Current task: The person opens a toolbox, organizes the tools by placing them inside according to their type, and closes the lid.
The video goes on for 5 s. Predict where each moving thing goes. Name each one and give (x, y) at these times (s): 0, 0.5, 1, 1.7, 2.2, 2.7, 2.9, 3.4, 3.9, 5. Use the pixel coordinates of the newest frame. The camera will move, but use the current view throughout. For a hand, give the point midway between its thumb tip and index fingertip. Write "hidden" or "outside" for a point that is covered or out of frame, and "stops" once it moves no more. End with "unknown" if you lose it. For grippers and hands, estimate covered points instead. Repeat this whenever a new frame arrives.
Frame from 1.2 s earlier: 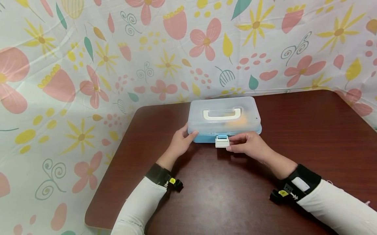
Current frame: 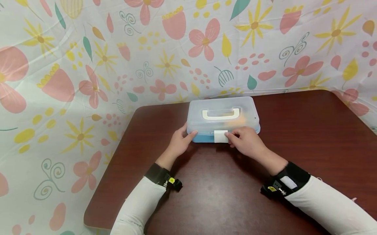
right hand: (234, 139) (234, 139) (234, 137) (235, 135) (226, 127) (227, 128) (227, 128) (227, 128) (227, 128) (238, 114)

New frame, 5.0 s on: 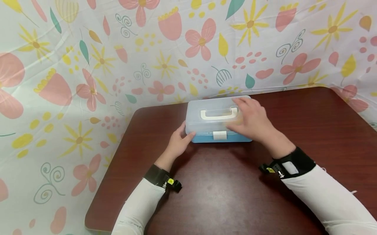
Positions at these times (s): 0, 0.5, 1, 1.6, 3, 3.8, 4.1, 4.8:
blue toolbox with translucent lid: (221, 120) (221, 120) (221, 120) (211, 118) (174, 113) (168, 113) stops
left hand: (197, 124) (195, 124) (195, 124) (186, 122) (152, 121) stops
right hand: (236, 113) (257, 114) (252, 121) (243, 117) (204, 110) (199, 113) (199, 115) (200, 117)

